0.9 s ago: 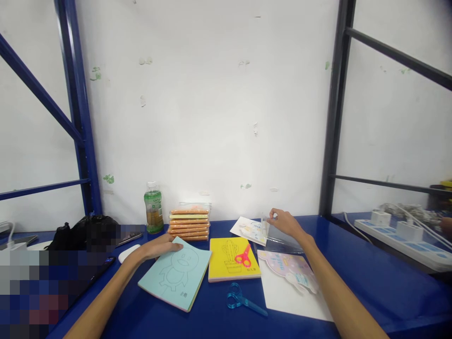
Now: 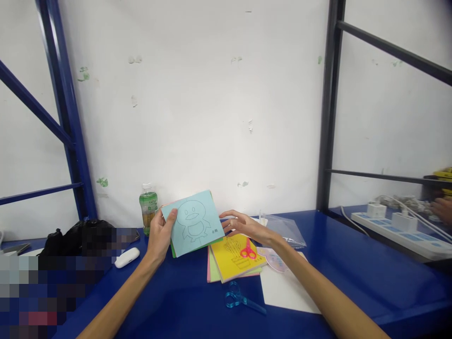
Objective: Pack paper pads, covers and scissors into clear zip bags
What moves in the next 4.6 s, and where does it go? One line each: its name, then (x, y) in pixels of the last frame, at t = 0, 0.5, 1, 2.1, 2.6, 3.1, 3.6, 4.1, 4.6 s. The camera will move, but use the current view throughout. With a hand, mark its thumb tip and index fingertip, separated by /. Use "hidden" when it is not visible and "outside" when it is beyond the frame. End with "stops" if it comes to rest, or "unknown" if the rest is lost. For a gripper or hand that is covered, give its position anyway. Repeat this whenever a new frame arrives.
light blue duck paper pad: (193, 223) (213, 239) (212, 241) (202, 234) (207, 234) (211, 239) (212, 235) (210, 237) (200, 225)
purple rabbit paper cover: (285, 280) (285, 280) (285, 280) (285, 280) (285, 280) (285, 280) (285, 280) (294, 286) (281, 244)
left hand: (178, 208)/(180, 207) (205, 225)/(199, 218) (210, 234)/(202, 226) (201, 227)/(195, 223) (207, 230)/(203, 225) (216, 240)/(211, 231) (216, 241)/(211, 233) (216, 241)/(211, 233) (205, 229)/(200, 218)
right hand: (230, 223)/(220, 219) (225, 218)/(220, 215) (220, 221)/(218, 217) (244, 240)/(245, 238) (232, 208)/(221, 211) unknown

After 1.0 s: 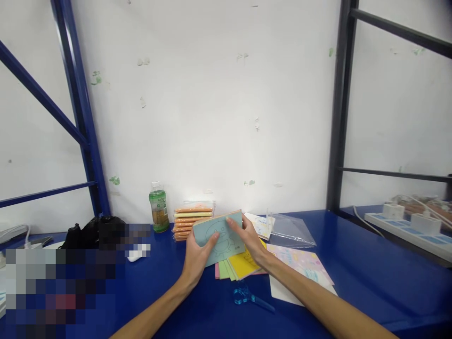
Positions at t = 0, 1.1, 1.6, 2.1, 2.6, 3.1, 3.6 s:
light blue duck paper pad: (220, 238) (209, 231) (215, 231) (218, 236) (219, 232) (218, 233) (207, 222)
purple rabbit paper cover: (300, 271) (300, 271) (300, 271) (300, 271) (300, 271) (304, 284) (292, 241)
left hand: (218, 231)/(209, 223) (209, 224)/(203, 220) (215, 227)/(210, 222) (223, 237)/(218, 229) (223, 238)/(219, 230) (223, 238)/(219, 230) (213, 226)/(207, 215)
right hand: (228, 219)/(225, 215) (251, 238)/(252, 236) (240, 205)/(228, 209) unknown

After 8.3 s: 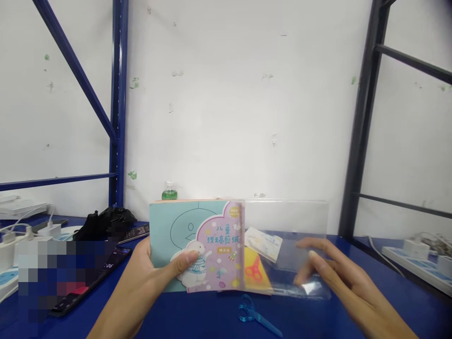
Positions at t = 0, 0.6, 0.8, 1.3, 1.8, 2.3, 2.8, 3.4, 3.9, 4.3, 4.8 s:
light blue duck paper pad: (196, 246) (215, 295) (225, 251) (216, 289) (215, 292) (215, 291) (214, 293) (211, 296) (215, 307) stops
purple rabbit paper cover: (215, 251) (217, 286) (232, 265) (212, 306) (211, 307) (211, 306) (209, 310) (203, 314) (207, 324) stops
clear zip bag: (284, 249) (257, 290) (239, 264) (216, 291) (215, 294) (215, 293) (214, 295) (211, 297) (215, 307) stops
blue scissors: (256, 316) (256, 316) (256, 316) (256, 316) (256, 316) (274, 269) (236, 253) (207, 308) (214, 318) (217, 318) (219, 318)
left hand: (199, 243)/(191, 223) (208, 270)/(208, 274) (205, 250)/(181, 216) (211, 257)/(200, 233) (207, 251)/(203, 254) (208, 254)/(207, 256) (203, 265)/(208, 255) (200, 278)/(207, 254) (200, 278)/(189, 284) (203, 281)/(185, 284) (205, 276)/(176, 285)
right hand: (310, 255)/(292, 249) (267, 290)/(259, 266) (253, 276)/(247, 270) (239, 266)/(229, 257) outside/(264, 310) (287, 286)/(289, 293) (254, 263)/(249, 266) (235, 265)/(231, 248) (248, 281)/(245, 286) (249, 280)/(250, 273) (253, 281)/(252, 285)

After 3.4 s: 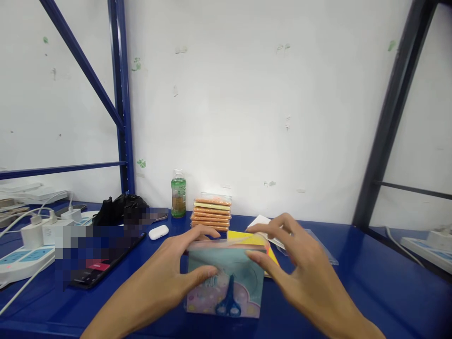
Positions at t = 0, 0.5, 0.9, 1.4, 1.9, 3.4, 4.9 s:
light blue duck paper pad: (225, 280) (230, 290) (231, 290) (233, 292) (233, 292) (232, 293) (251, 208)
purple rabbit paper cover: (218, 296) (223, 305) (224, 305) (226, 306) (226, 305) (226, 306) (245, 210)
clear zip bag: (225, 281) (230, 290) (231, 290) (233, 292) (233, 292) (232, 293) (251, 208)
blue scissors: (230, 299) (236, 311) (238, 311) (240, 314) (240, 313) (239, 314) (249, 214)
left hand: (213, 262)/(219, 240) (214, 262)/(203, 268) (216, 265)/(198, 267) (218, 261)/(190, 268) (216, 265)/(218, 246) (216, 266)/(222, 264) (198, 242)/(202, 241)
right hand: (249, 251)/(245, 235) (262, 267)/(258, 271) (263, 266)/(263, 259) (268, 268)/(267, 271) (267, 265)/(266, 266) (258, 273)/(250, 253) (262, 202)/(263, 200)

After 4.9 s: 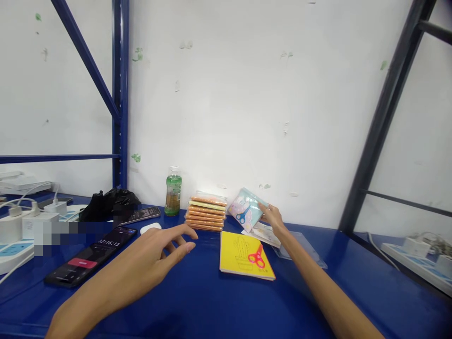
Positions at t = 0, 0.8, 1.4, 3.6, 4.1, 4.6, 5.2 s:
light blue duck paper pad: (246, 209) (242, 216) (240, 223) stops
purple rabbit paper cover: (241, 211) (237, 219) (236, 225) stops
clear zip bag: (246, 209) (242, 216) (240, 223) stops
blue scissors: (244, 216) (242, 221) (243, 225) stops
yellow cactus paper pad: (244, 255) (244, 255) (244, 255) (261, 303) (270, 324) (237, 272) (236, 273)
left hand: (196, 241)/(199, 240) (195, 242)/(198, 242) (201, 255)/(204, 253) (249, 288)/(249, 260) (237, 290)/(235, 266) (220, 261)/(220, 248) (229, 279)/(210, 247)
right hand: (257, 204)/(258, 203) (249, 207)/(248, 208) (246, 210)/(249, 206) (270, 319)/(268, 324) unknown

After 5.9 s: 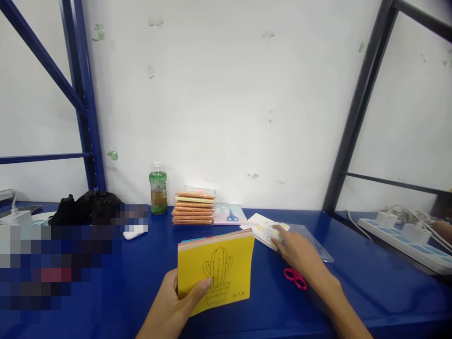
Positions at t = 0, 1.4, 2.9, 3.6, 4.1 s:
yellow cactus paper pad: (216, 271) (204, 269) (223, 266) (225, 273) (222, 272)
white and blue paper cover: (266, 230) (250, 242) (246, 266) (244, 278) (238, 275)
left hand: (210, 274)/(206, 268) (192, 258)/(199, 252) (168, 249)/(167, 247) (214, 275)/(210, 252) (216, 275)/(216, 262)
right hand: (275, 239)/(272, 228) (277, 254)/(270, 239) (245, 261)/(235, 247) (230, 268)/(232, 249) (249, 258)/(237, 245)

